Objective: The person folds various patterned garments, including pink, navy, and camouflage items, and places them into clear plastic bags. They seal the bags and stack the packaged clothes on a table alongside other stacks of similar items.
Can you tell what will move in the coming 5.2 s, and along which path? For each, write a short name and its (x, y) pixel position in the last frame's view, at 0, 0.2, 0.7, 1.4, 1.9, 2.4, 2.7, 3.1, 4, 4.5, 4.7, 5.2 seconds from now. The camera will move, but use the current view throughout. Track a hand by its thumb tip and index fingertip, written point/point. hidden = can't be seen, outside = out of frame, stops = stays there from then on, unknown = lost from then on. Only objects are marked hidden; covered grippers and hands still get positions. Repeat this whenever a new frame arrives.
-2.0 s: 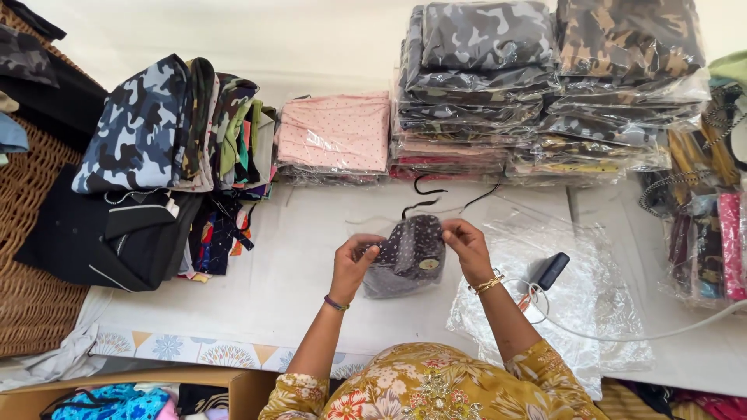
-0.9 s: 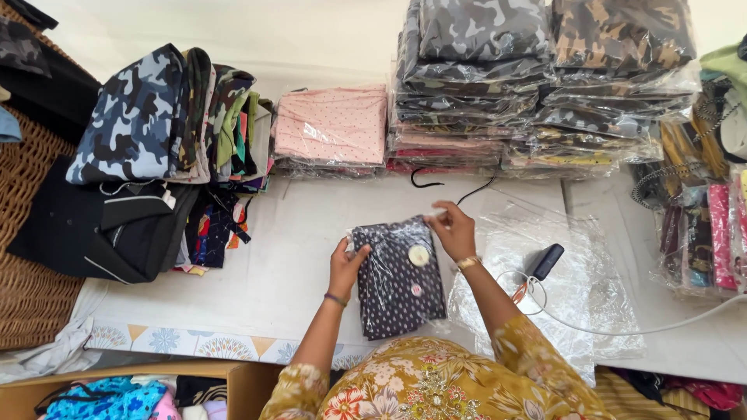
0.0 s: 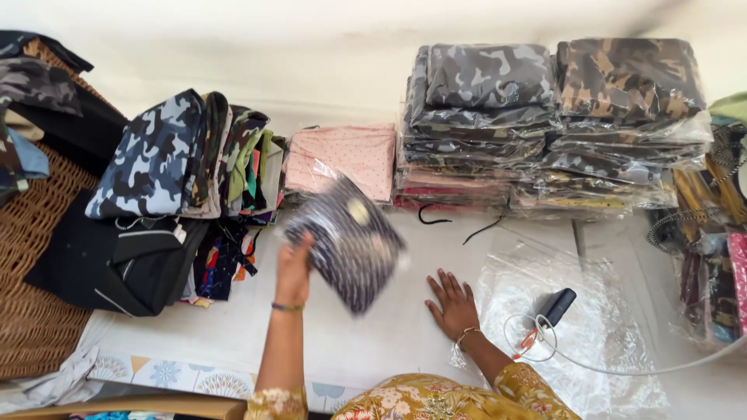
bagged navy dotted garment: (348, 243) (315, 155) (338, 164) stops
blue camouflage garment: (146, 160) (146, 160) (146, 160) (146, 160) (140, 155) (265, 209) (380, 283) (381, 287) (480, 254) (512, 270) (504, 281) (508, 271)
clear plastic bag: hidden hidden hidden hidden hidden hidden hidden hidden (504, 341) (506, 342) (493, 333) (357, 289)
left hand: (310, 237)/(312, 235) (278, 176)/(281, 168) (297, 166)/(297, 183) (186, 153)/(154, 146) (143, 149)/(130, 150) (223, 203)/(223, 194) (334, 278)/(347, 274) (366, 315)/(356, 311) (452, 330)/(440, 317) (454, 321)/(451, 315) (439, 315)/(432, 291) (282, 302)/(276, 283)
right hand: (428, 303)/(430, 277) (429, 303)/(431, 278) (430, 306)/(431, 281) (428, 304)/(430, 279) (428, 305)/(431, 281) (431, 302)/(434, 285) (434, 271)/(419, 277) (403, 304)/(415, 286) (478, 282)/(489, 265) (512, 292)/(522, 278) (509, 300)/(517, 284) (510, 299)/(515, 282)

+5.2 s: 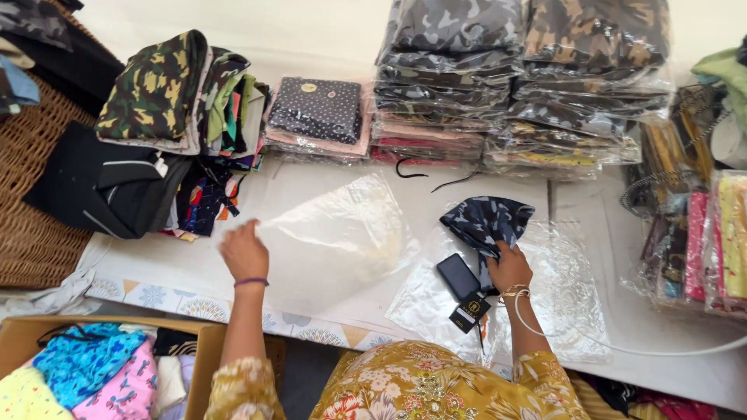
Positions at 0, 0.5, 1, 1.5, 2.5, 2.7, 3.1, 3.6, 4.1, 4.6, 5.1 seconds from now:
blue camouflage garment: (488, 229) (459, 217) (410, 232) (375, 286) (384, 247) (373, 253) (361, 262) (358, 258) (354, 256) (348, 253) (334, 242)
clear plastic bag: (338, 233) (342, 246) (302, 226) (306, 231) (339, 230) (344, 239) (344, 253) (347, 253) (342, 250) (342, 250) (338, 245)
left hand: (266, 237)/(261, 219) (384, 267)/(371, 238) (352, 259)/(348, 255) (351, 254)/(353, 253) (381, 262)/(384, 250) (386, 271)/(389, 257) (389, 277)/(390, 262) (398, 286)/(400, 270) (392, 280)/(398, 263) (394, 275)/(397, 260) (342, 242)/(320, 224)
right hand: (489, 257)/(496, 241) (464, 250)/(470, 234) (433, 263)/(433, 243) (406, 297)/(397, 281) (397, 283)/(395, 265) (398, 286)/(395, 273) (407, 280)/(401, 263) (365, 278)/(360, 253) (365, 272)/(360, 252) (332, 277)/(330, 240) (358, 265)/(350, 237)

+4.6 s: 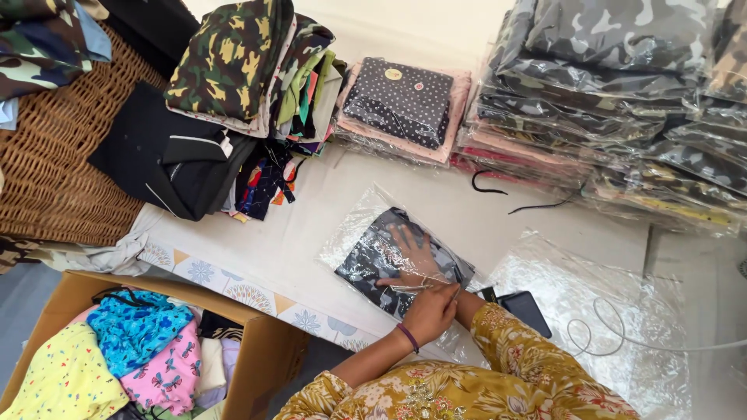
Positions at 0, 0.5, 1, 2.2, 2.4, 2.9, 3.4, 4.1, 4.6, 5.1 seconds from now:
blue camouflage garment: (399, 262) (387, 249) (392, 250) (392, 290) (411, 284) (421, 289) (417, 299) (428, 275) (430, 272) (425, 268)
clear plastic bag: (394, 259) (390, 251) (401, 256) (392, 277) (408, 271) (418, 275) (416, 296) (426, 272) (429, 270) (425, 265)
left hand: (454, 301)/(458, 283) (396, 251)/(374, 227) (378, 312)/(386, 280) (323, 243)/(345, 248) (316, 239)/(340, 238) (342, 244)/(347, 231) (367, 313)/(361, 286) (376, 264)/(365, 257) (423, 265)/(410, 235) (426, 270)/(417, 239)
right hand: (378, 284)/(380, 242) (407, 275)/(401, 242) (497, 264)/(481, 247) (433, 251)/(427, 227) (445, 235)/(443, 244) (484, 238)/(489, 227) (479, 294)/(479, 289) (463, 265)/(478, 242) (433, 270)/(442, 237) (431, 260)/(442, 229)

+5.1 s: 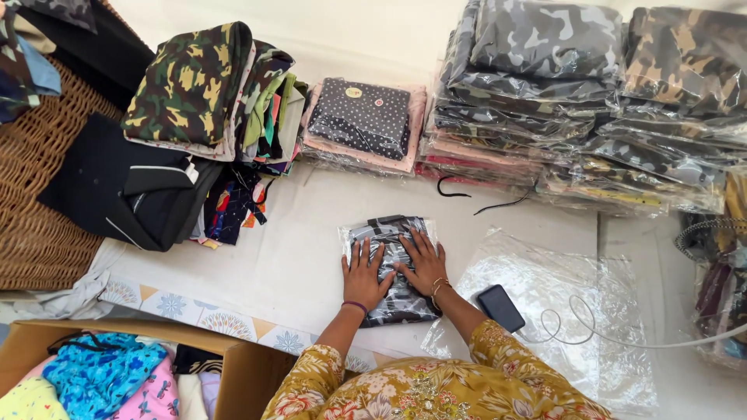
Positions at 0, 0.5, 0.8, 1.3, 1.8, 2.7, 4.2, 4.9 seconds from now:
blue camouflage garment: (391, 270) (398, 279) (407, 291) (341, 109) (360, 102) (369, 107) stops
clear plastic bag: (391, 267) (398, 277) (405, 289) (339, 108) (358, 101) (369, 109) stops
green camouflage garment: (187, 87) (187, 87) (187, 87) (187, 87) (187, 87) (187, 87) (187, 87) (211, 73)
clear plastic bag: hidden hidden hidden hidden hidden (514, 304) (373, 271) (373, 271)
dark blue power bank: (501, 309) (501, 309) (501, 309) (501, 309) (513, 292) (497, 286) (566, 318) (566, 318)
left hand: (393, 272)/(382, 243) (364, 248)/(354, 244) (373, 273)/(369, 265) (303, 125)/(289, 115) (327, 117)/(325, 120) (456, 286)/(446, 272) (260, 176)/(242, 164) (230, 104)/(215, 82)
right hand: (397, 262)/(405, 232) (422, 238)/(431, 221) (446, 234)/(455, 219) (465, 267)/(472, 253) (466, 278)/(469, 266) (479, 303)/(496, 268) (414, 316)/(409, 289) (407, 302)/(408, 277)

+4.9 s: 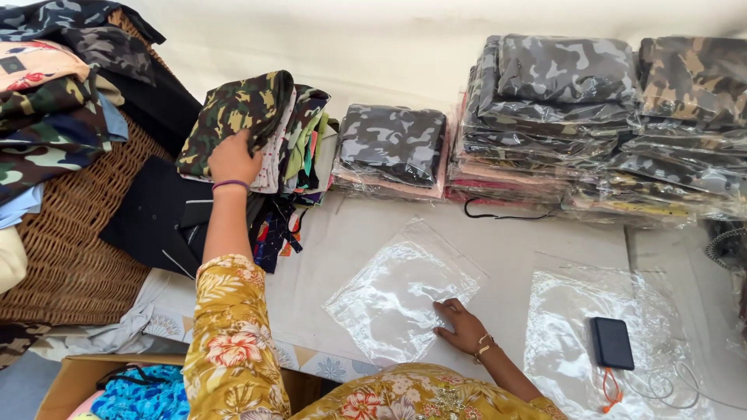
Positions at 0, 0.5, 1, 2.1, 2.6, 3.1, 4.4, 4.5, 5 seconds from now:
green camouflage garment: (237, 120) (337, 206) (407, 278) (507, 291) (505, 301) (512, 296) (472, 338) (484, 330) (472, 303)
clear plastic bag: (404, 294) (404, 294) (404, 294) (376, 281) (385, 262) (384, 254) (406, 263) (407, 264) (440, 274)
left hand: (256, 148)/(242, 129) (328, 173)/(326, 163) (364, 291)/(365, 288) (377, 282)/(364, 268) (408, 298)/(409, 294) (369, 279)/(369, 269) (425, 293)/(426, 281) (428, 294)/(429, 285) (463, 309)/(464, 297)
right hand: (436, 330)/(435, 304) (404, 316)/(398, 288) (436, 291)/(427, 284) (489, 304)/(504, 301) (496, 324)/(503, 310) (499, 319)/(510, 303) (491, 360)/(472, 340) (492, 355)/(475, 334) (471, 328)/(462, 305)

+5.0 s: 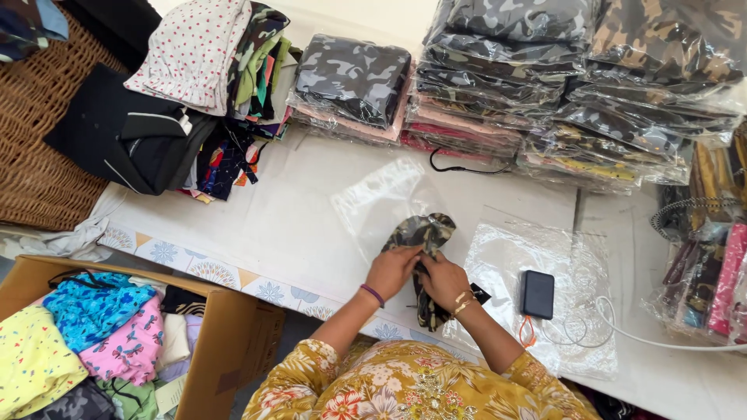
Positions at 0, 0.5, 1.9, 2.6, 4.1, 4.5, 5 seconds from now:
green camouflage garment: (424, 251) (400, 250) (382, 225) (382, 220) (363, 232) (363, 229) (353, 262)
clear plastic bag: (389, 213) (383, 227) (383, 230) (389, 232) (361, 235) (364, 227) (353, 259)
left hand: (415, 257)/(419, 246) (399, 278)/(406, 257) (402, 284)/(410, 260) (363, 293)/(375, 267) (301, 253)/(313, 252) (305, 231)/(309, 234) (319, 209)/(321, 213)
right hand: (423, 277)/(419, 256) (409, 300)/(409, 277) (366, 223)/(372, 198) (481, 259)/(467, 243) (404, 254)/(401, 249) (402, 202)/(399, 215) (381, 224)/(380, 232)

